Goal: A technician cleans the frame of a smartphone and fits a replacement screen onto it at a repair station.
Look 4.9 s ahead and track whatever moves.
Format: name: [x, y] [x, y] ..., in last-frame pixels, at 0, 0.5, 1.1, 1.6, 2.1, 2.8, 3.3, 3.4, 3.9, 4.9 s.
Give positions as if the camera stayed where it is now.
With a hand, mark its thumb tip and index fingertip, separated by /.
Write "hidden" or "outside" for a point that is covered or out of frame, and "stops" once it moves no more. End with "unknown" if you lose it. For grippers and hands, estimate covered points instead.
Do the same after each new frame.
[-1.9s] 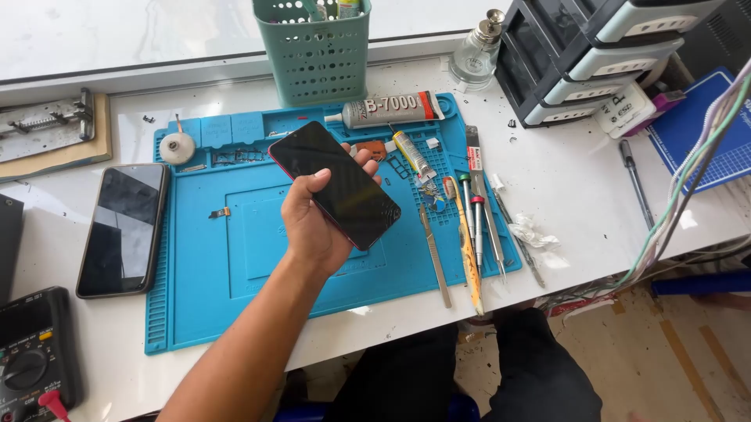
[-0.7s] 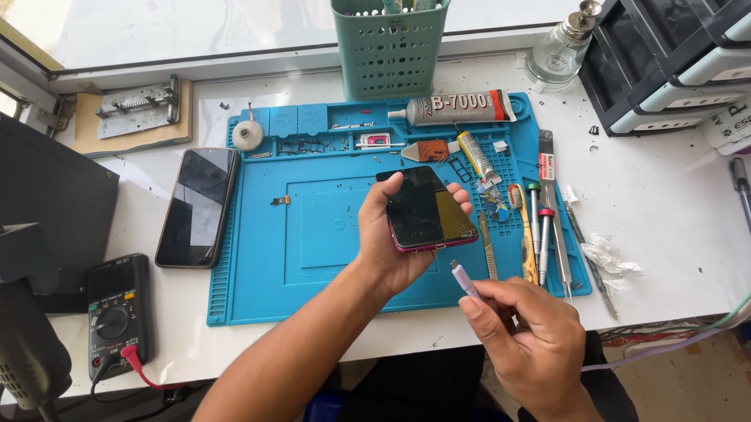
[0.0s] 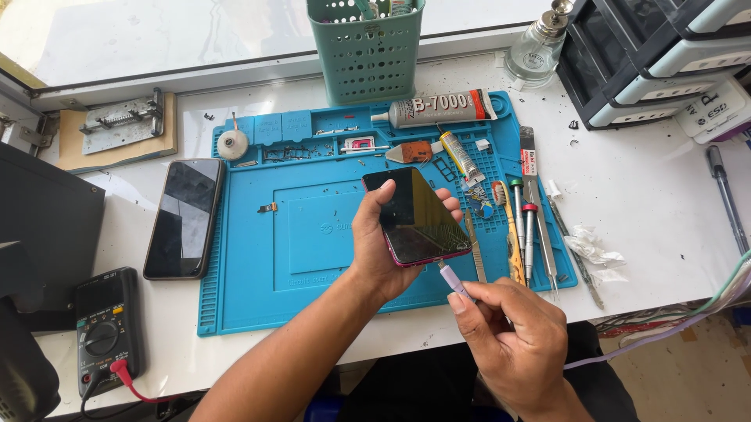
left hand: [390, 182]/[443, 190] [392, 185]/[443, 192] [399, 192]/[436, 188] [405, 195]/[436, 192] [393, 188]/[424, 168] [394, 188]/[426, 165] [398, 198]/[426, 177] [400, 199]/[427, 175] [388, 191]/[427, 179] [403, 198]/[436, 177]
right hand: [454, 299]/[460, 290] [456, 300]/[464, 291] [460, 297]/[465, 298] [463, 293]/[467, 294] [463, 293]/[464, 281] [463, 294]/[460, 275] [458, 295]/[458, 283] [458, 296]/[458, 284] stops

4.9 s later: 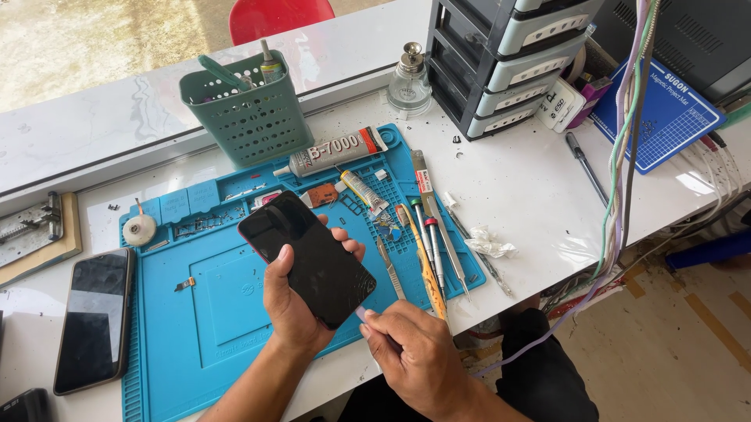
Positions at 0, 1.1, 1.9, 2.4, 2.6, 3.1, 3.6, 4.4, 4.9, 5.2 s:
left hand: [285, 249]/[323, 220] [288, 245]/[327, 224] [287, 245]/[330, 230] [288, 244]/[330, 232] [288, 245]/[331, 233] [288, 246]/[333, 233] [288, 247]/[331, 234] [294, 248]/[332, 224] [288, 242]/[329, 224] [286, 243]/[339, 219]
right hand: [364, 327]/[363, 319] [359, 334]/[361, 322] [356, 336]/[360, 329] [358, 336]/[362, 328] [359, 336]/[363, 329] [356, 338]/[361, 328] stops

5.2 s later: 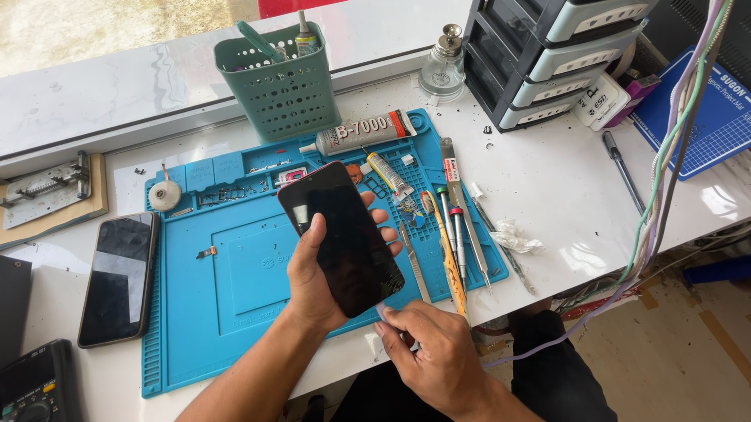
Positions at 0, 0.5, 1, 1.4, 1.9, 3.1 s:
red-edged smartphone with cracked screen: [341, 239] [350, 242] [356, 244] [356, 245] [355, 244] [350, 236]
lilac charging cable: [381, 309] [376, 325] [373, 333] [372, 333] [373, 330] [383, 307]
left hand: [319, 219]/[370, 199] [327, 217]/[374, 210] [333, 217]/[374, 224] [334, 217]/[375, 226] [333, 217]/[374, 223] [287, 216]/[373, 208]
right hand: [377, 326]/[383, 316] [367, 345]/[377, 335] [361, 359]/[375, 347] [360, 359]/[373, 345] [359, 356]/[374, 344] [382, 324]/[385, 304]

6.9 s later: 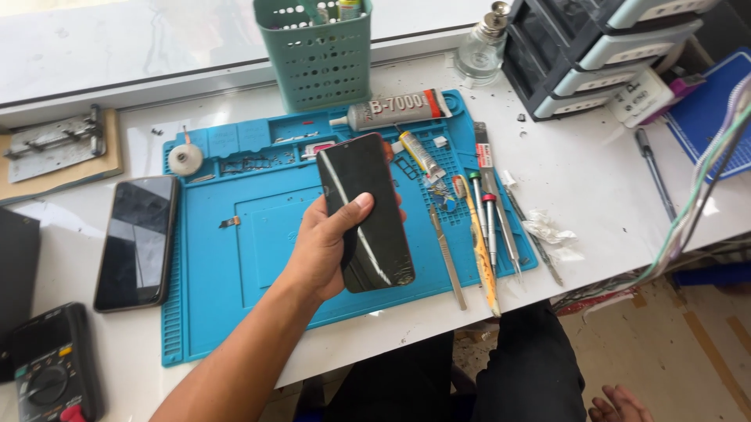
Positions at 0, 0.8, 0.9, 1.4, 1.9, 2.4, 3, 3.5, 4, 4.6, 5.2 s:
left hand: [371, 198]/[384, 189] [373, 206]/[377, 191] [365, 203]/[369, 194] [375, 201]/[383, 188] [390, 210]/[399, 201] [394, 212]/[403, 204] [391, 210]/[398, 201] [390, 211]/[398, 201] [392, 211]/[395, 200] [388, 210]/[395, 199] [378, 203]/[381, 195]
right hand: [619, 393]/[618, 393] [404, 281]/[398, 255] [400, 263]/[387, 241] outside [689, 66]/[698, 66] [684, 70]/[680, 82] [687, 70]/[699, 85] [691, 88]/[709, 97] [687, 88]/[700, 95] [737, 101]/[735, 121] [522, 178]/[520, 160]

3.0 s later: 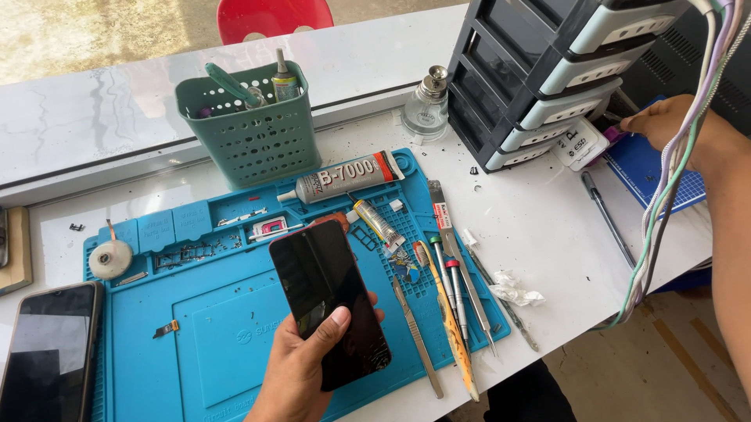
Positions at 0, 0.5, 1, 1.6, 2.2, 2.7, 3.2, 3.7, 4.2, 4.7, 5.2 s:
red-edged smartphone with cracked screen: [330, 304] [331, 304] [332, 304] [329, 306] [315, 301] [308, 302] [319, 307] [318, 307] [320, 309] stops
left hand: [346, 307]/[356, 284] [346, 306]/[356, 283] [347, 307]/[353, 283] [343, 308]/[352, 283] [329, 307]/[335, 283] [334, 317]/[345, 296] [344, 321]/[348, 290] [344, 321]/[345, 300] [347, 323]/[349, 301] [357, 318]/[357, 329] [352, 315]/[350, 324]
right hand: [618, 119]/[631, 130] [624, 133]/[641, 140] [621, 135]/[633, 140] [667, 147]/[669, 165] [479, 277]/[474, 251] [393, 347]/[387, 343] [390, 342]/[384, 338] [387, 347]/[384, 333] [385, 347]/[384, 339] [383, 354]/[383, 339] [374, 343]/[376, 337]

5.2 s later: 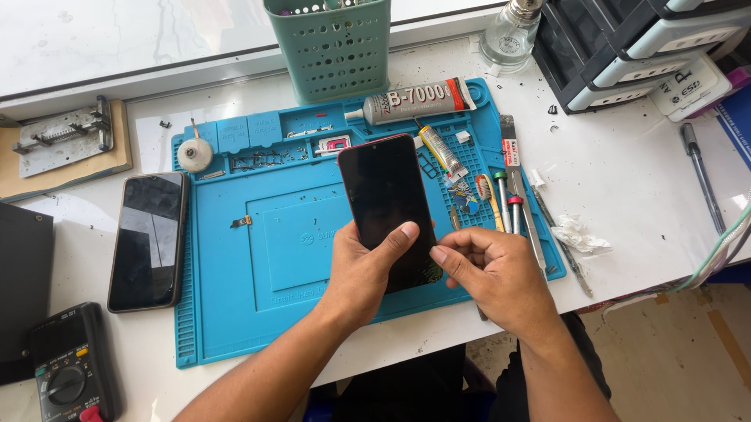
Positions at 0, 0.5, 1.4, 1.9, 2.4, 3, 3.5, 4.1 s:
red-edged smartphone with cracked screen: [390, 213] [385, 211] [388, 213] [390, 214] [394, 221] [401, 230] stops
left hand: [421, 217]/[416, 227] [416, 215]/[410, 221] [436, 234]/[416, 222] [427, 238]/[408, 225] [416, 245]/[413, 242] [424, 262]/[423, 249] [431, 255]/[433, 225] [438, 248]/[422, 224]
right hand: [435, 251]/[434, 249] [438, 267]/[434, 249] [443, 259]/[441, 269] [440, 265]/[439, 273] [428, 274]/[425, 283] [431, 286]/[429, 294] [521, 258]/[500, 271] outside

